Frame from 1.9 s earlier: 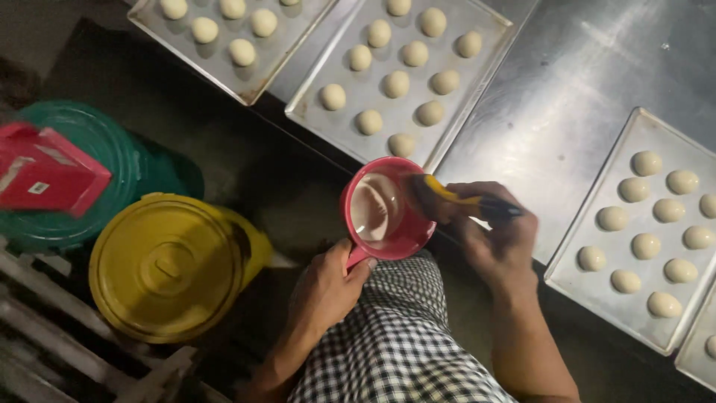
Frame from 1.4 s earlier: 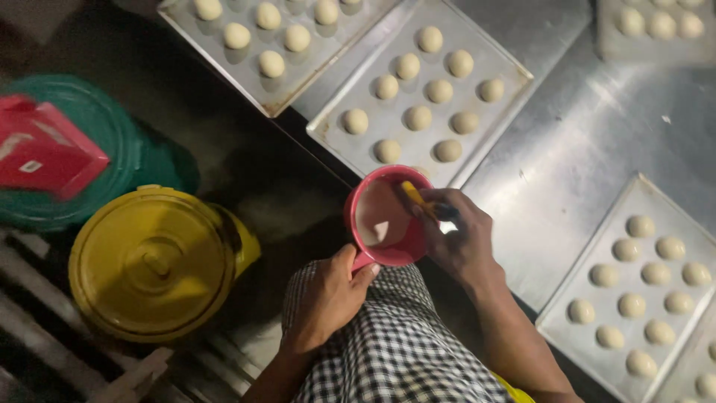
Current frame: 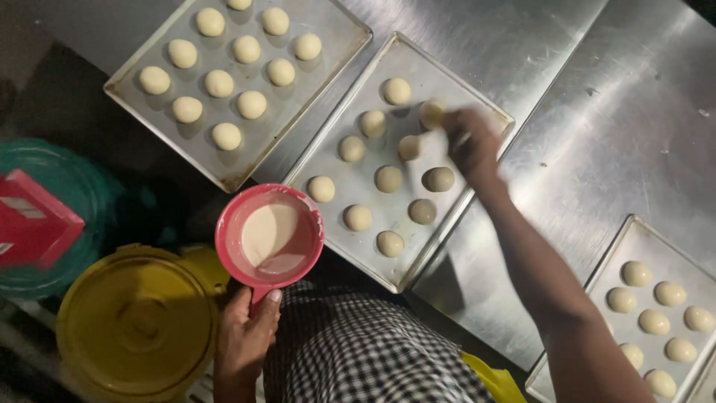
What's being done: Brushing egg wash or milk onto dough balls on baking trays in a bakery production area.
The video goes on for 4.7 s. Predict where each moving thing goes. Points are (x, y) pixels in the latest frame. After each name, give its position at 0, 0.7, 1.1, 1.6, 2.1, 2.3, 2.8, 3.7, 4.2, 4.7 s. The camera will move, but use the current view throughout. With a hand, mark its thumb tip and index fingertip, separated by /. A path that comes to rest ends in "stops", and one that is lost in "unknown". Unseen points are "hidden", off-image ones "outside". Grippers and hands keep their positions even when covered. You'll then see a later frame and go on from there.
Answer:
red plastic scoop with handle: (270, 237) (170, 135) (154, 95) (184, 81) (184, 59) (170, 48) (151, 4) (133, 25) (118, 53) (94, 75)
yellow and black pastry brush: (450, 119) (359, 121) (408, 81) (554, 161) (442, 156) (500, 199) (458, 233) (319, 191) (420, 251) (412, 0)
left hand: (277, 294)/(279, 295) (155, 191)/(157, 202) (134, 152)/(136, 165) (161, 137)/(165, 145) (145, 111)/(154, 116) (132, 95)/(139, 104) (102, 50)/(111, 59) (79, 70)/(84, 74) (68, 102)/(70, 109) (60, 128)/(66, 134)
right hand: (451, 147)/(452, 130) (370, 144)/(365, 133) (410, 89)/(410, 83) (549, 145)/(556, 151) (452, 159)/(460, 155) (491, 191)/(497, 191) (463, 227)/(471, 232) (320, 207)/(316, 198) (402, 240)/(412, 238) (412, 10)/(422, 0)

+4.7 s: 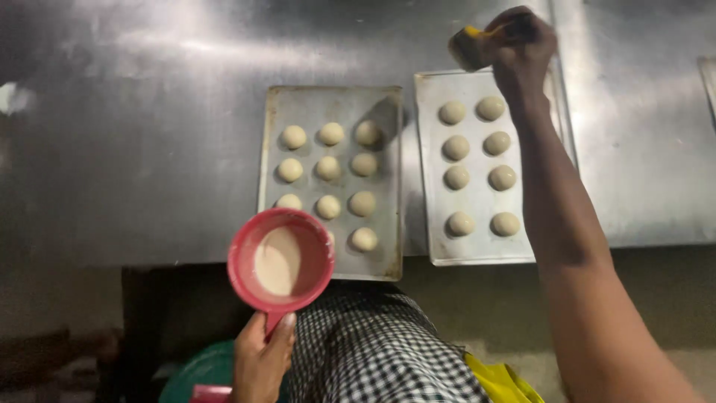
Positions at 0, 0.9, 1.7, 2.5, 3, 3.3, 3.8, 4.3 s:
red plastic scoop with handle: (281, 260) (292, 210) (196, 194) (187, 218) (182, 162) (159, 140) (157, 144) (153, 149)
yellow and black pastry brush: (483, 40) (302, 196) (356, 172) (309, 85) (380, 241) (251, 247) (289, 203) (347, 156)
left hand: (292, 314)/(293, 316) (280, 254)/(277, 245) (192, 242)/(195, 248) (200, 266)/(202, 276) (171, 208)/(174, 220) (139, 187)/(141, 198) (130, 189)/(133, 196) (130, 194)/(134, 201)
right hand: (488, 46)/(493, 35) (302, 204)/(305, 190) (364, 166)/(363, 160) (309, 100)/(311, 87) (372, 249)/(376, 240) (267, 253)/(273, 247) (289, 221)/(296, 211) (365, 167)/(369, 158)

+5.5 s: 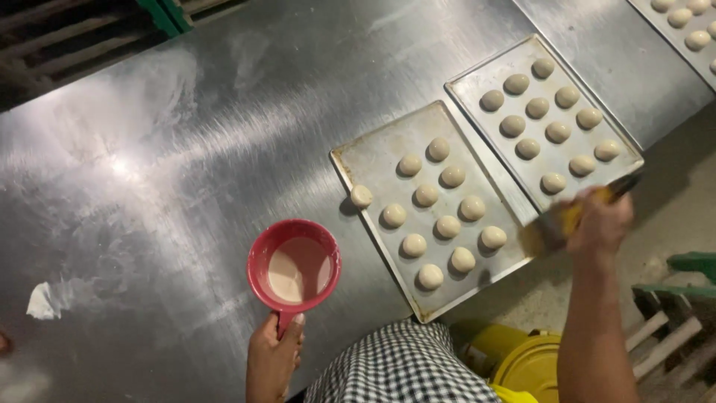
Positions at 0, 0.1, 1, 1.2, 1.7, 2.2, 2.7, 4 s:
red plastic scoop with handle: (294, 265) (294, 264) (266, 273) (266, 270) (268, 271) (286, 270) (279, 295) (405, 234)
yellow and black pastry brush: (574, 215) (533, 246) (403, 199) (412, 190) (457, 184) (509, 298) (400, 170) (422, 224)
baking tray with browned edges: (432, 205) (432, 205) (432, 205) (432, 205) (432, 205) (427, 202) (335, 96) (283, 66)
round dough ball: (360, 197) (360, 197) (360, 197) (360, 197) (360, 197) (373, 179) (280, 73) (237, 38)
left hand: (302, 316)/(301, 322) (300, 313)/(299, 322) (280, 323)/(281, 328) (280, 322)/(281, 325) (282, 323)/(284, 327) (295, 322)/(294, 328) (295, 349)/(289, 334) (406, 281)/(399, 288)
right hand: (577, 190)/(584, 183) (528, 219)/(527, 211) (365, 211)/(354, 189) (371, 197)/(360, 185) (440, 194)/(447, 193) (498, 262)/(499, 268) (400, 137)/(400, 140) (596, 222)/(594, 221)

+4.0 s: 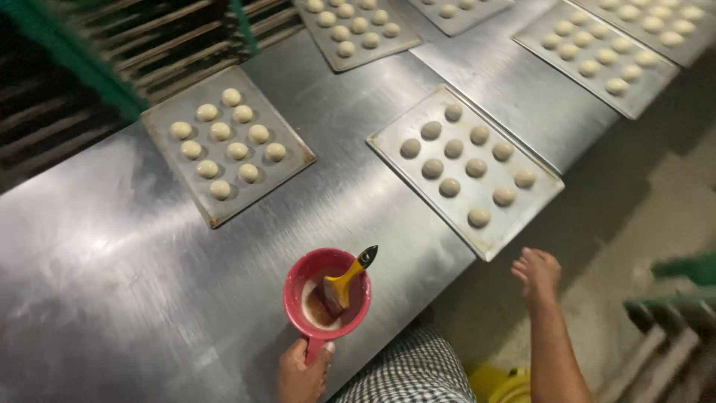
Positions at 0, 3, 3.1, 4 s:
red plastic scoop with handle: (327, 294) hidden (362, 214) (575, 68)
yellow and black pastry brush: (343, 281) hidden (374, 200) (583, 60)
right hand: (525, 249)/(526, 248) (509, 207)/(509, 201) (558, 221)/(558, 218) (691, 95)/(685, 97)

